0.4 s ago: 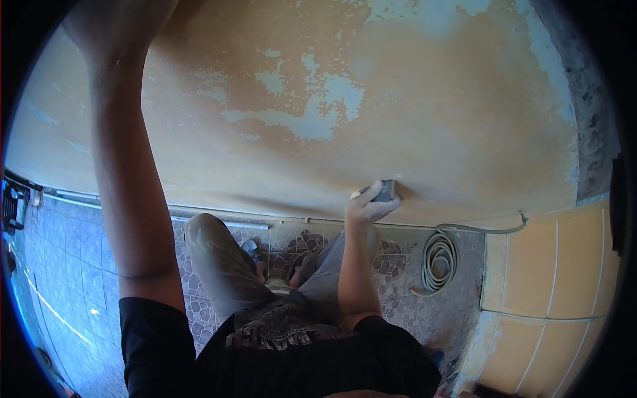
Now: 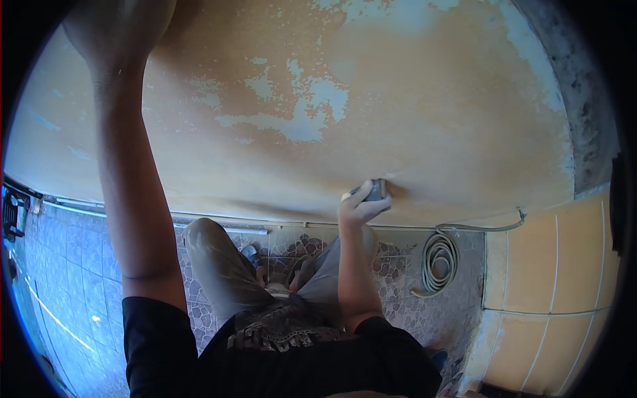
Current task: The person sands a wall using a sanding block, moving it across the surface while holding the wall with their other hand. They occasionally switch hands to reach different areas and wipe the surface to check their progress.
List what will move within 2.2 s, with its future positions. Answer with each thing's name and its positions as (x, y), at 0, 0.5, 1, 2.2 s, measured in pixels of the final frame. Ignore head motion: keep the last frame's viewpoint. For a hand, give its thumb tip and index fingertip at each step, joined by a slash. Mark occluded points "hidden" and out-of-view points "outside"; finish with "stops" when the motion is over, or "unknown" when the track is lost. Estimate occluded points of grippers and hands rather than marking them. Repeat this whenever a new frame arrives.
gray sanding block: (373, 190) (406, 180) (400, 176) (372, 191)
right hand: (375, 179)/(390, 187) (406, 168)/(416, 177) (389, 165)/(401, 170) (361, 178)/(379, 181)

